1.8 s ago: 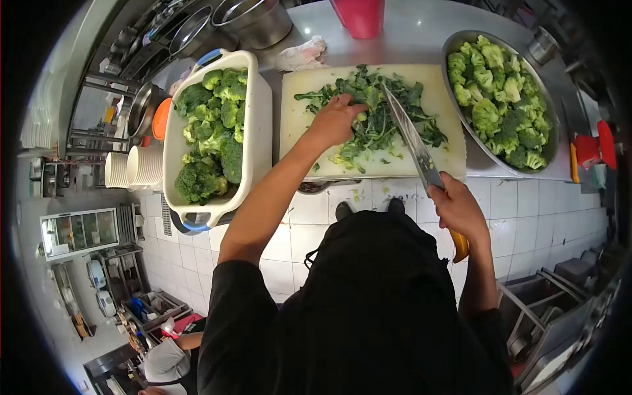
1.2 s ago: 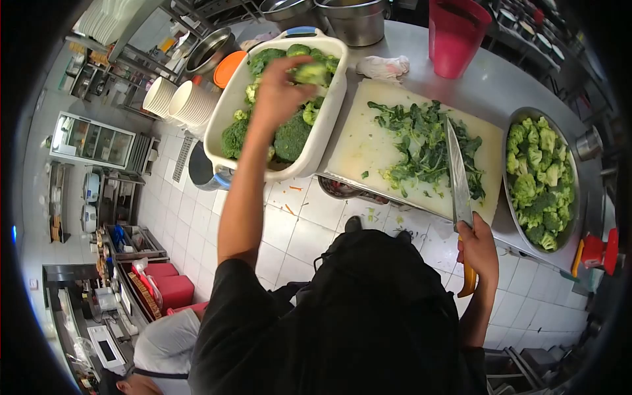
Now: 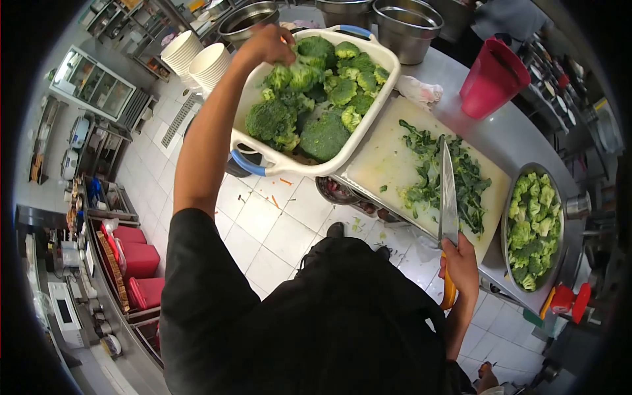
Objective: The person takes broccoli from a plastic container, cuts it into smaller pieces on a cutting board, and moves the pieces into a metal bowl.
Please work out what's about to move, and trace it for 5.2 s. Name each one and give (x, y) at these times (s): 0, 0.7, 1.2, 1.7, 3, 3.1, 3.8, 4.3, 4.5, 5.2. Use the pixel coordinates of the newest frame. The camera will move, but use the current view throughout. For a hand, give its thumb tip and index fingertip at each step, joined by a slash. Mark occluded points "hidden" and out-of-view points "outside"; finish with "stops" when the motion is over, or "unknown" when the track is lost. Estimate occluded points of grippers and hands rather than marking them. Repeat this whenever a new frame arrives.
large knife with orange handle: (449, 215) (455, 220) (468, 181) (442, 178) (428, 153) (431, 154) (447, 135) (446, 163) (449, 161) (434, 162)
broccoli head with stalk: hidden (347, 28) (438, 159) (424, 157) (423, 157) (423, 156) (421, 150) (418, 150) (424, 161) (423, 169)
left hand: (288, 60)/(290, 47) (322, 40)/(322, 17) (421, 160)/(433, 143) (412, 162)/(414, 143) (419, 156)/(419, 140) (416, 154)/(417, 139) (406, 156)/(419, 145) (403, 148)/(408, 136) (411, 160)/(421, 146) (412, 171)/(426, 159)
right hand: (445, 240)/(445, 245) (451, 246)/(448, 245) (459, 206)/(460, 208) (437, 203)/(439, 200) (425, 178)/(429, 170) (428, 180)/(432, 171) (432, 165)/(439, 161) (440, 180)/(445, 176) (443, 183)/(447, 180) (432, 181)/(436, 180)

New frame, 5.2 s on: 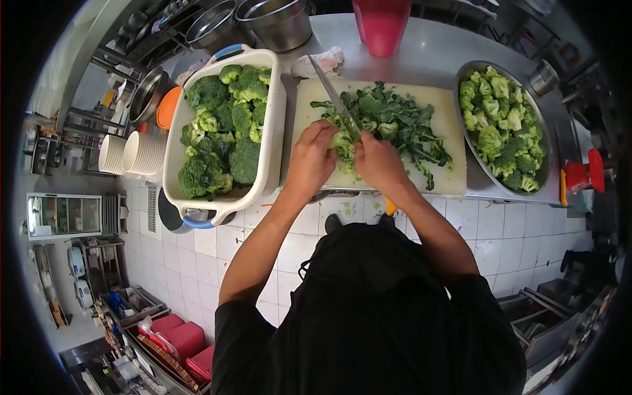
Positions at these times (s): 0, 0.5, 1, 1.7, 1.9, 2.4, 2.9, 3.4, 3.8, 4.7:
large knife with orange handle: (351, 126) (354, 120) (379, 113) (363, 107) (354, 126) (366, 114) (349, 126) (377, 117) (357, 127) (348, 129)
broccoli head with stalk: (341, 141) (340, 133) (344, 129) (349, 136) (348, 141) (340, 131) (337, 135) (341, 132) (333, 129) (335, 142)
left hand: (332, 149)/(337, 130) (326, 147)/(330, 124) (332, 142)/(330, 122) (339, 154)/(348, 140) (339, 156)/(348, 141) (331, 144)/(325, 131) (335, 150)/(332, 134) (329, 142)/(319, 134) stops
right hand: (359, 146)/(363, 142) (362, 144)/(365, 137) (384, 140)/(388, 132) (367, 138)/(372, 134) (364, 154)/(367, 148) (370, 137)/(375, 133) (359, 151)/(361, 143) (381, 137)/(385, 132) (363, 151)/(369, 151) (356, 151)/(363, 145)

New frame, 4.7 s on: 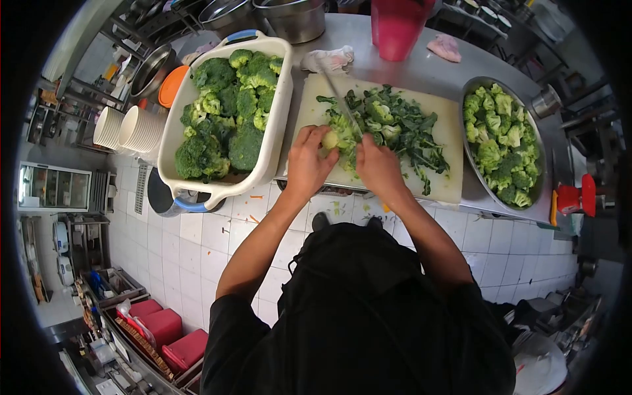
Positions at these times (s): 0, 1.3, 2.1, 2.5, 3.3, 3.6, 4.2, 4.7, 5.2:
large knife with orange handle: (354, 125) (357, 128) (348, 132) (371, 117) (357, 113) (345, 135) (345, 141) (344, 140) (343, 132)
broccoli head with stalk: (340, 136) (342, 140) (336, 138) (332, 135) (337, 143) (335, 148) (330, 151) (322, 156) (323, 156)
left hand: (333, 150)/(328, 130) (323, 155)/(334, 137) (328, 154)/(333, 144) (312, 154)/(315, 144) (321, 156)/(324, 139) (321, 160)/(325, 144) (318, 166)/(318, 152) (312, 170)/(308, 158) (312, 171)/(309, 160)
right hand: (360, 149)/(366, 144) (363, 153)/(366, 149) (355, 150)/(359, 147) (374, 136)/(379, 134) (360, 138)/(365, 139) (354, 157)/(359, 157) (356, 158)/(360, 159) (350, 155)/(354, 160) (350, 153)/(355, 149)

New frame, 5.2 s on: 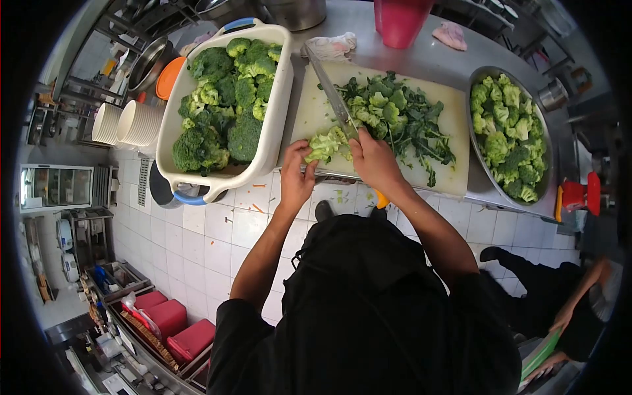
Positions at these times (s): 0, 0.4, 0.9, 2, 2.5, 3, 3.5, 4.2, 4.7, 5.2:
large knife with orange handle: (346, 120) (339, 140) (346, 113) (445, 165) (459, 168) (448, 150) (452, 155) (461, 167) (426, 165) (388, 188)
broccoli head with stalk: (325, 146) (323, 149) (237, 219) hidden hidden hidden hidden hidden hidden hidden
handful of broccoli florets: hidden hidden hidden hidden (399, 107) (362, 64) hidden hidden hidden hidden
leafy broccoli floret: hidden hidden hidden hidden hidden hidden (408, 121) (414, 127) (331, 110) (320, 129)
left hand: (314, 161)/(310, 151) (313, 164)/(310, 154) (241, 226)/(240, 226) (369, 121)/(396, 88) (390, 117)/(403, 104) (363, 92)/(363, 68) (280, 85)/(288, 54) (404, 133)/(418, 126) (329, 112)/(318, 108) (315, 131)/(305, 132)
right hand: (353, 143)/(358, 139) (349, 157)/(354, 157) (346, 130)/(348, 133) (438, 180)/(434, 185) (455, 184)/(453, 190) (447, 170)/(445, 174) (452, 171)/(449, 176) (459, 181)/(455, 184) (439, 189)/(440, 191) (404, 204)/(407, 204)

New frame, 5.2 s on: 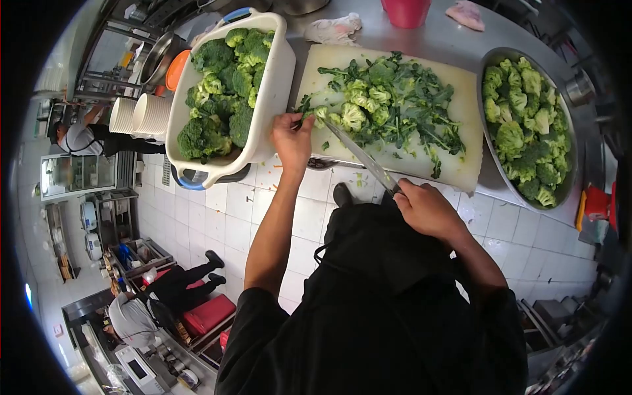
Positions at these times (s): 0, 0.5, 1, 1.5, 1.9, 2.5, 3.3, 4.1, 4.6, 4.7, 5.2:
large knife with orange handle: (383, 178) (375, 175) (399, 180) (440, 171) (453, 177) (466, 184) (419, 178) (376, 175) (365, 170) (368, 177) (441, 180)
small broccoli floret: hidden hidden hidden hidden hidden (391, 75) (311, 100) (315, 117) (313, 118) (306, 111) hidden
left hand: (311, 117)/(302, 118) (314, 127)/(306, 127) (315, 124)/(320, 107) (208, 87)/(195, 81) (242, 56)/(240, 45) (392, 84)/(399, 66) (307, 110)/(312, 95) (305, 125)/(311, 113) (309, 124)/(312, 111) (302, 121)/(304, 107) (255, 83)/(251, 62)
right hand: (399, 197)/(404, 196) (392, 196)/(399, 193) (420, 207)/(428, 210) (448, 197)/(454, 205) (459, 200)/(460, 206) (467, 207)/(466, 212) (433, 203)/(437, 204) (390, 193)/(397, 190) (387, 195)/(391, 190) (390, 202)/(398, 200) (447, 202)/(451, 206)

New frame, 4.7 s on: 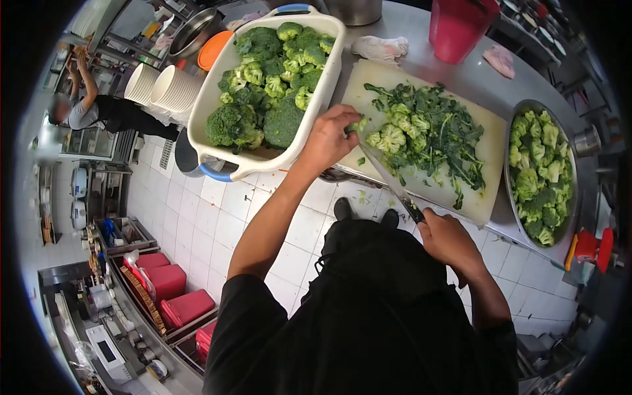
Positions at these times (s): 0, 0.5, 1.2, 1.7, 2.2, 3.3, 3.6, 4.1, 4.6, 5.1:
large knife with orange handle: (405, 199) (468, 212) (475, 219) (472, 209) (472, 208) (473, 204) (474, 206) (477, 212) (470, 202) (474, 209)
small broccoli floret: hidden (416, 116) (420, 118) (287, 53) hidden hidden hidden hidden hidden hidden
small broccoli floret: hidden hidden hidden (416, 122) (414, 115) (257, 46) hidden hidden hidden hidden
small broccoli floret: hidden hidden hidden hidden hidden (431, 144) (431, 144) (421, 116) hidden hidden
pale broccoli floret: hidden hidden hidden hidden hidden (391, 145) (391, 145) (391, 145) (391, 145) (363, 106)
left hand: (351, 133)/(356, 119) (324, 84)/(328, 61) (406, 122)/(416, 107) (286, 61)/(280, 42) (408, 128)/(420, 106) (267, 51)/(254, 37) (408, 132)/(422, 109) (413, 123)/(423, 110) (363, 109)/(358, 84) (359, 114)/(360, 96)
right hand: (423, 226)/(428, 224) (471, 232)/(471, 236) (478, 239)/(477, 242) (475, 231)/(475, 236) (475, 228)/(474, 232) (475, 224)/(476, 229) (477, 226)/(476, 232) (478, 233)/(477, 235) (473, 223)/(471, 223) (475, 227)/(475, 234)

